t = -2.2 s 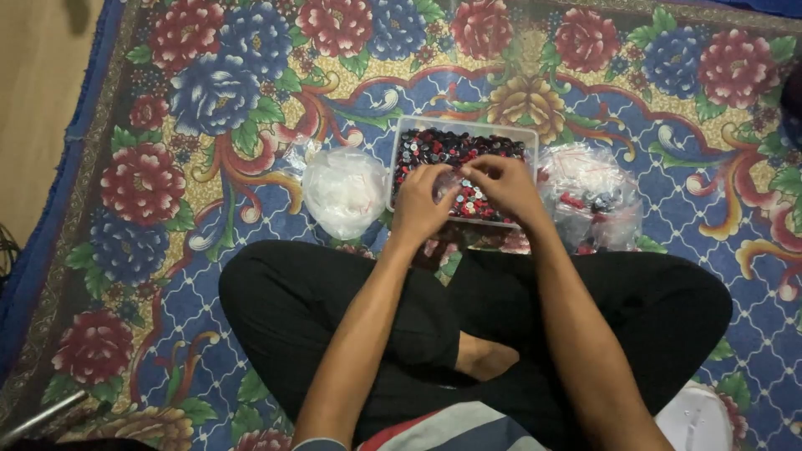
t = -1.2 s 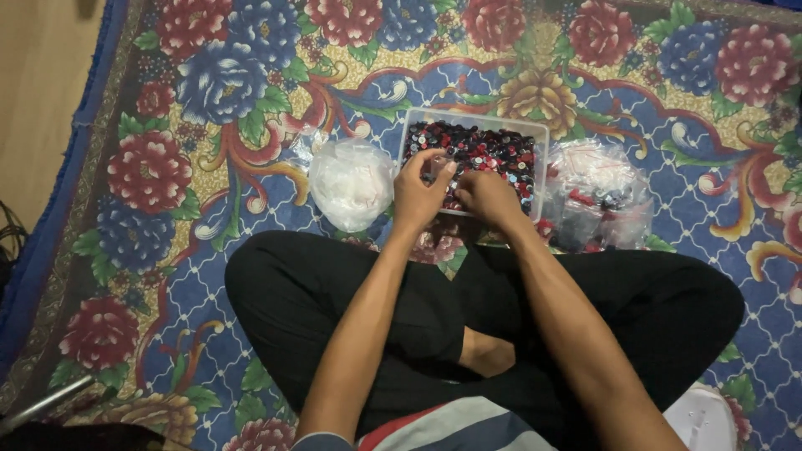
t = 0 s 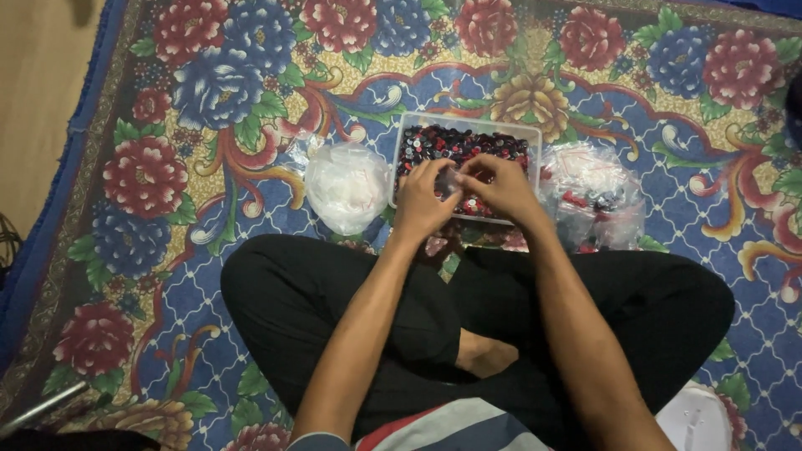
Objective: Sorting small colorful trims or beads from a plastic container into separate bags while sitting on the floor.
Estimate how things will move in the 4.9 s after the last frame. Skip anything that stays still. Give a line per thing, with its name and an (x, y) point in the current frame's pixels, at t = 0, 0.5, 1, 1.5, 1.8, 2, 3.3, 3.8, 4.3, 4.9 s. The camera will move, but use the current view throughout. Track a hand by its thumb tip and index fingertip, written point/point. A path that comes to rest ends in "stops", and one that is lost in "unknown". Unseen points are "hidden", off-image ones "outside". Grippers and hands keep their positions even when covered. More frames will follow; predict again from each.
small clear bag of dark buttons: (447, 182) (448, 183) (455, 183) (462, 173) (523, 147) (568, 184) stops
small clear zip bag: hidden hidden hidden hidden hidden hidden (444, 166) (454, 185) (460, 191) (457, 196)
left hand: (458, 194)/(454, 165) (456, 178)/(454, 176) (454, 175)/(454, 171) (454, 170)/(453, 165) (407, 157)/(407, 158) (340, 179)/(338, 184) (448, 173)/(441, 159) (470, 202)/(460, 157) (467, 209)/(471, 170) (462, 210)/(468, 176)
right hand: (461, 186)/(463, 177) (464, 182)/(463, 176) (468, 179)/(469, 177) (472, 170)/(475, 162) (528, 143)/(530, 134) (587, 144)/(589, 138) (506, 163)/(501, 156) (475, 186)/(473, 183) (474, 184)/(473, 186) (468, 197)/(470, 189)

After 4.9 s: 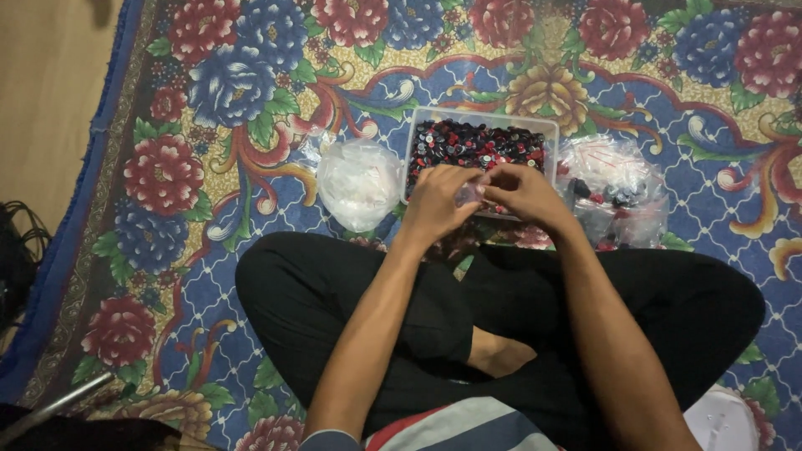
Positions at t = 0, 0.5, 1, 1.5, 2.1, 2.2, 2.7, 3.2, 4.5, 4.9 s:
small clear zip bag: (470, 193) (474, 194) (477, 194) (476, 194) (479, 198) (479, 196) (458, 179) (427, 160) (467, 184) (450, 168)
left hand: (475, 208)/(480, 172) (483, 212)/(484, 173) (484, 209)/(484, 176) (484, 207)/(486, 178) (485, 211)/(488, 184) (485, 209)/(488, 184) (477, 190)/(466, 164) (446, 157)/(431, 145) (474, 196)/(473, 167) (466, 171)/(454, 153)
right hand: (481, 194)/(483, 185) (487, 188)/(489, 187) (490, 187)/(489, 189) (489, 186)/(488, 188) (490, 192)/(487, 193) (489, 192)/(488, 193) (520, 164)/(517, 161) (508, 186)/(511, 178) (484, 183)/(481, 175) (485, 175)/(483, 171)

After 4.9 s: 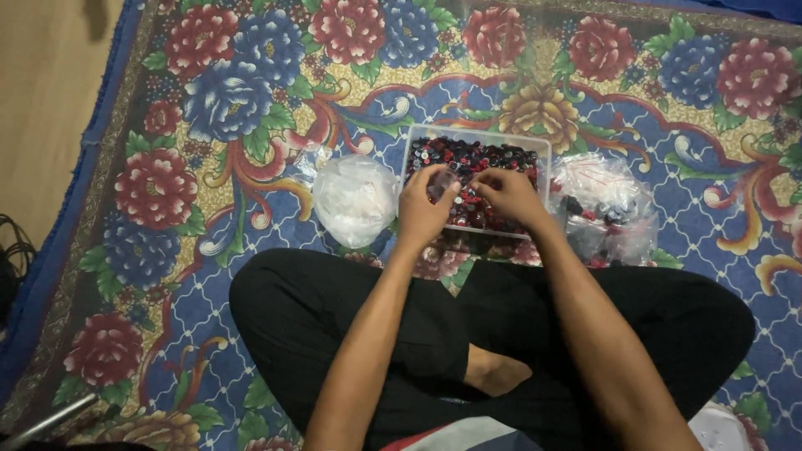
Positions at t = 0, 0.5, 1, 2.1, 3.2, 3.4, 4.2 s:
small clear zip bag: (442, 184) (437, 184) (458, 195) (450, 186) (467, 203) (467, 205) (430, 176)
left hand: (458, 187)/(446, 170) (455, 183)/(443, 172) (466, 206)/(459, 177) (466, 189)/(455, 172) (473, 216)/(474, 186) (472, 219)/(476, 187) (445, 176)/(434, 160)
right hand: (476, 191)/(474, 187) (468, 195)/(465, 186) (485, 189)/(482, 179) (526, 199)/(525, 193) (483, 203)/(481, 192) (483, 203)/(481, 192) (490, 189)/(490, 184)

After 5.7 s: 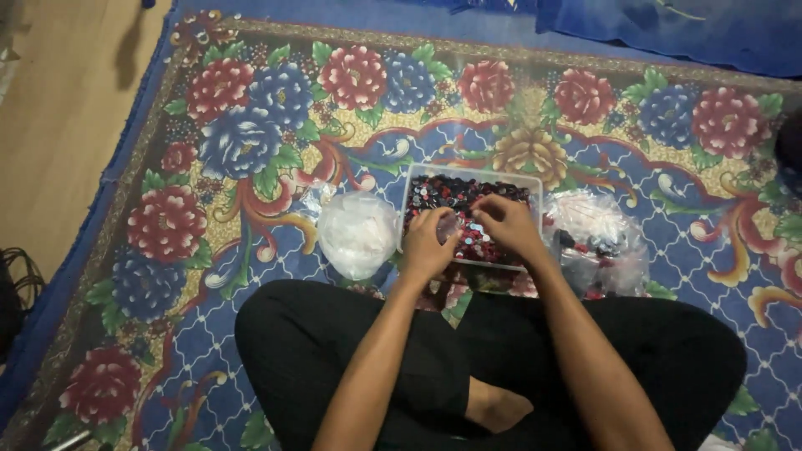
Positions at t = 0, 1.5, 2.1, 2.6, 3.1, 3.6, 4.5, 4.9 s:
small clear zip bag: (447, 227) (437, 220) (420, 210) (420, 211) (421, 211) (421, 210) (408, 204) (411, 208)
left hand: (461, 237)/(453, 214) (453, 227)/(443, 207) (436, 210)/(423, 195) (435, 211)/(422, 196) (436, 211)/(423, 197) (437, 210)/(424, 197) (422, 199)/(409, 190) (427, 198)/(413, 190)
right hand: (478, 217)/(475, 210) (504, 221)/(504, 215) (460, 237)/(458, 230) (463, 228)/(459, 209) (466, 229)/(460, 222) (462, 230)/(453, 217) (467, 234)/(463, 226) (461, 240)/(457, 231)

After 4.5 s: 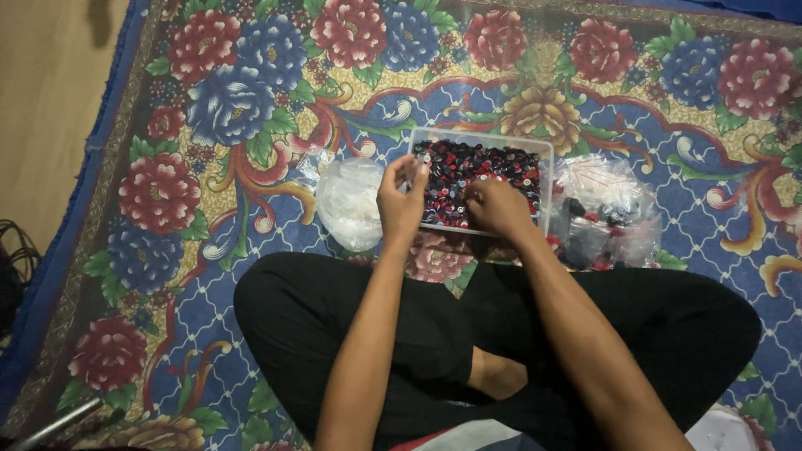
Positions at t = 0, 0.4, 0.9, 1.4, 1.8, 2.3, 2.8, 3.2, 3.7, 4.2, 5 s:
small clear zip bag: (411, 174) (413, 178) (418, 180) (442, 189) (457, 197) (454, 199) (447, 192) (439, 189) (438, 188) (448, 193) (465, 203)
left hand: (426, 168)/(411, 158) (431, 167)/(416, 158) (435, 171)/(422, 161) (457, 196)/(446, 174) (466, 209)/(461, 185) (469, 207)/(461, 183) (462, 197)/(452, 179) (456, 191)/(444, 174) (455, 190)/(443, 174) (462, 200)/(453, 177) (475, 214)/(474, 187)
right hand: (472, 205)/(468, 197) (466, 211)/(462, 202) (463, 211)/(460, 205) (480, 201)/(480, 195) (479, 199)/(478, 191) (503, 176)/(501, 175) (513, 177)/(512, 175) (504, 174)/(503, 166) (480, 174)/(479, 168) (495, 173)/(496, 166) (502, 200)/(500, 195)

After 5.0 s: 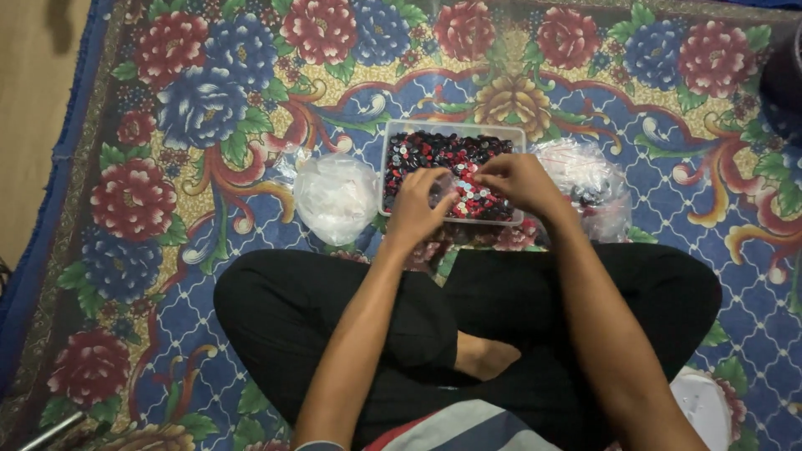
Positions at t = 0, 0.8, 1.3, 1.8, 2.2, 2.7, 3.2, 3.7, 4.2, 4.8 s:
small clear zip bag: (442, 189) (425, 178) (444, 191) (449, 193) (422, 173) (409, 168) (409, 169) (437, 186) (427, 180) (405, 172)
left hand: (454, 200)/(450, 172) (442, 183)/(431, 163) (452, 204)/(449, 175) (455, 209)/(454, 179) (442, 176)/(429, 158) (426, 168)/(411, 150) (427, 169)/(412, 152) (446, 197)/(439, 171) (441, 187)/(429, 165) (423, 172)/(408, 157)
right hand: (478, 184)/(477, 179) (483, 210)/(495, 205) (473, 189)/(470, 184) (465, 193)/(465, 188) (453, 189)/(453, 184) (437, 207)/(439, 205) (443, 206)/(442, 202) (462, 176)/(461, 173) (456, 175)/(456, 172) (441, 214)/(440, 209)

